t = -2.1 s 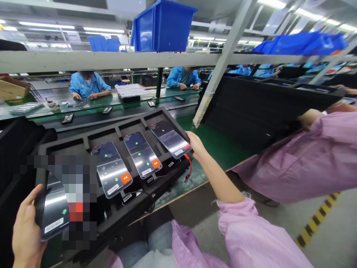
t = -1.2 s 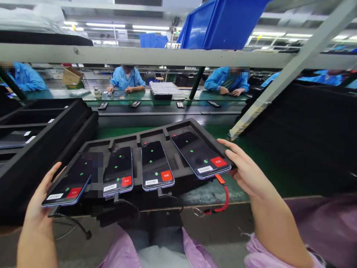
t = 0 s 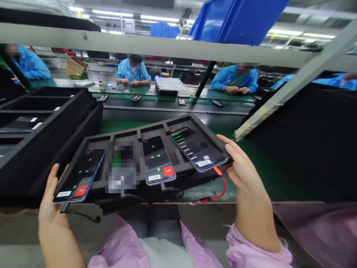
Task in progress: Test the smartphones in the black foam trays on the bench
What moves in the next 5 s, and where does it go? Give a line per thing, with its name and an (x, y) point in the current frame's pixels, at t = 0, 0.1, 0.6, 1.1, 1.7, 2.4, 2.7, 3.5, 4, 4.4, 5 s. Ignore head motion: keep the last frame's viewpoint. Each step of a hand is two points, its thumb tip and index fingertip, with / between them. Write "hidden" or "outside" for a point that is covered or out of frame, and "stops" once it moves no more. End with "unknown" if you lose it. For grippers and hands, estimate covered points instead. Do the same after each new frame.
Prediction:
black foam tray of four smartphones: (142, 160) (142, 158) (154, 159) (178, 161) (163, 169) stops
short black adapter cable: (81, 214) (84, 216) (95, 209) (125, 191) (120, 221) hidden hidden (142, 227) stops
short black adapter cable: (138, 199) (138, 199) hidden hidden (168, 206) hidden hidden (173, 205) hidden hidden hidden
left hand: (62, 175)/(57, 166) (64, 177)/(59, 168) (77, 169)/(69, 157) (121, 141)/(116, 129) (98, 184)/(102, 171) (94, 197)/(107, 197) (98, 184)/(110, 185) (111, 157)/(111, 148) (104, 189)/(92, 169) (110, 188)/(93, 169) (105, 184)/(92, 169)
right hand: (222, 144)/(217, 136) (222, 143)/(216, 135) (236, 152)/(231, 145) (270, 189)/(264, 180) (242, 158)/(234, 154) (207, 169)/(189, 174) (207, 165)/(195, 175) (225, 160)/(213, 151) (172, 181)/(157, 181) (171, 177)/(159, 179) (200, 166)/(191, 176)

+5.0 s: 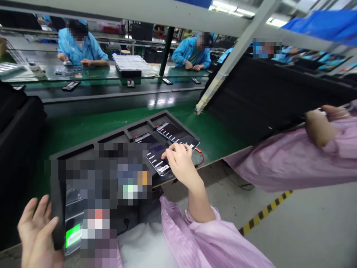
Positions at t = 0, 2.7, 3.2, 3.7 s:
right hand: (168, 150)/(162, 161) (198, 142)/(187, 146) (167, 170)/(159, 170) (139, 189)/(130, 180)

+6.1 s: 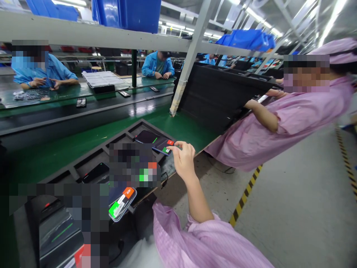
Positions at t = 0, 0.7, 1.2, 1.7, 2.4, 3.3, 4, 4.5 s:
right hand: (175, 148)/(166, 148) (150, 177)/(144, 182) (116, 215)/(113, 211) (115, 193)/(111, 195) (116, 198)/(120, 208) (112, 188)/(108, 190) (108, 181)/(106, 183) (138, 158)/(137, 167)

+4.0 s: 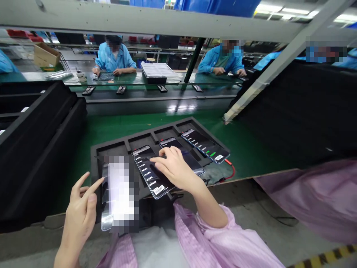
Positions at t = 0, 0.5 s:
right hand: (157, 161)/(151, 162) (187, 152)/(180, 160)

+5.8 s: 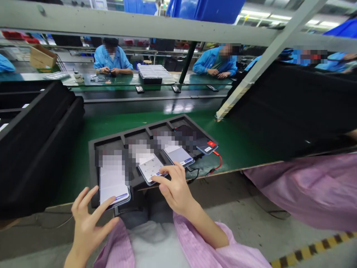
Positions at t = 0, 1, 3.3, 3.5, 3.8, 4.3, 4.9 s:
left hand: (113, 210)/(113, 200) (107, 194)/(118, 173) unknown
right hand: (161, 183)/(150, 180) (158, 157)/(152, 157) (130, 201)/(123, 195) (131, 201)/(123, 196) (132, 201)/(123, 198) (138, 210)/(125, 199) (153, 157)/(146, 154)

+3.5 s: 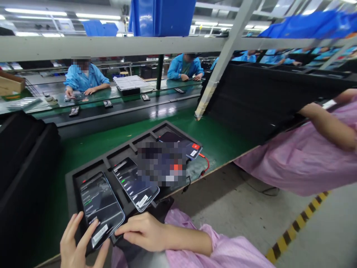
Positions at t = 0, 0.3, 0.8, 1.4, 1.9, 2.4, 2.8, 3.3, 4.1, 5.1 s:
short black adapter cable: (114, 239) (114, 239) (114, 239) (114, 239) (114, 239) (114, 239) (114, 239) (112, 241) outside (179, 221)
left hand: (101, 235)/(95, 216) (101, 236)/(96, 219) (90, 239)/(91, 216) (75, 217)/(85, 200) (72, 219)/(81, 199) (71, 218)/(79, 200) (70, 218)/(77, 201) (99, 247)/(94, 225) (95, 239)/(88, 225) (139, 208)/(134, 189)
right hand: (122, 239)/(113, 235) (123, 239)/(113, 236) (129, 253)/(114, 241) (138, 180)/(131, 177) (134, 169)/(131, 166) (150, 153)/(147, 153) (148, 153)/(146, 152) (119, 259)/(116, 250) outside (165, 206)/(153, 205)

